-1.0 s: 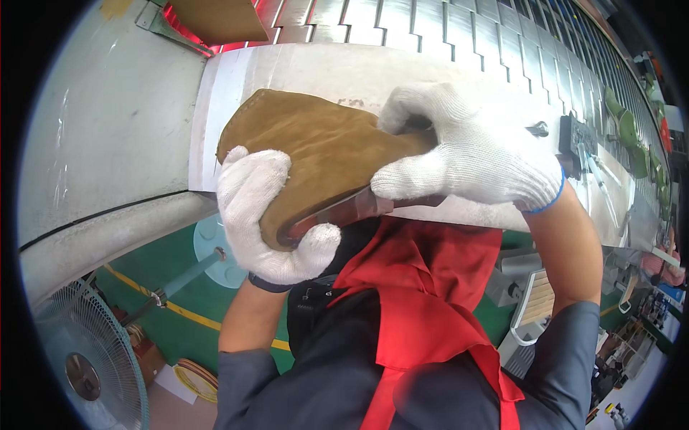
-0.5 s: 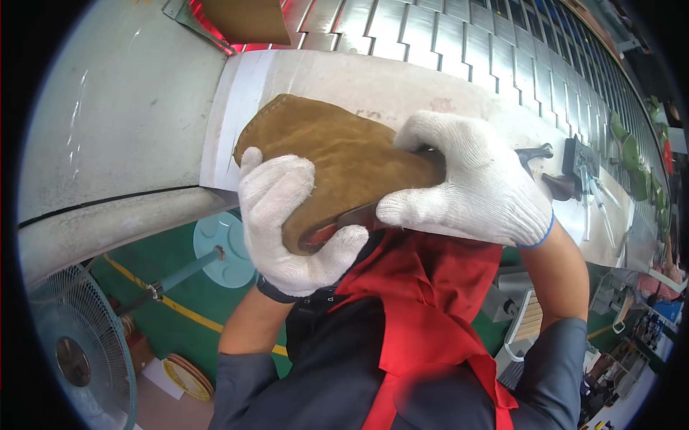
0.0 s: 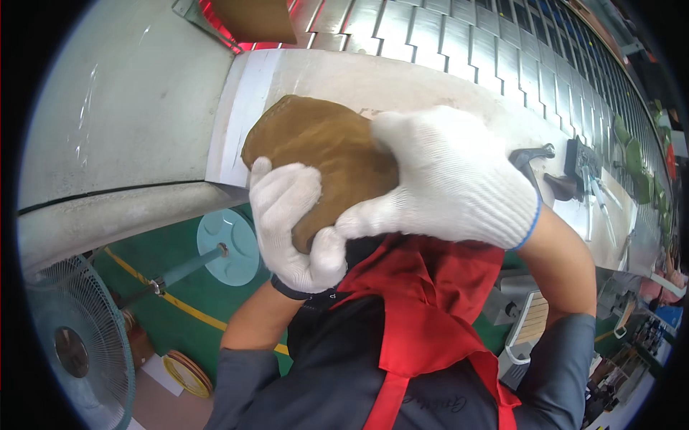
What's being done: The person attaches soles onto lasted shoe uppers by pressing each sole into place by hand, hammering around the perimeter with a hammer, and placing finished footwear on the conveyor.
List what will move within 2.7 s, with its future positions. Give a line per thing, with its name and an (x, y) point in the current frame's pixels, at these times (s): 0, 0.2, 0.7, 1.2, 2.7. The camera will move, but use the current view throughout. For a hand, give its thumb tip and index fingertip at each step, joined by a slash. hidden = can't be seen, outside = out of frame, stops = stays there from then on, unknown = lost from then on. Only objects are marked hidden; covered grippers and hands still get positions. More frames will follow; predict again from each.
brown suede ankle boot: (344, 167) (364, 170) (435, 171) (429, 161) (448, 154)
dark metal shoe hammer: (524, 161) (524, 161) (511, 155) (497, 202) (513, 206)
left hand: (347, 227)/(312, 180) (401, 255)/(366, 206) (432, 145)/(439, 121) (442, 127)/(435, 108) (452, 177)/(457, 92)
right hand: (373, 218)/(408, 156) (401, 223)/(400, 162) (524, 169)/(523, 140) (500, 194)/(471, 170) (488, 212)/(505, 181)

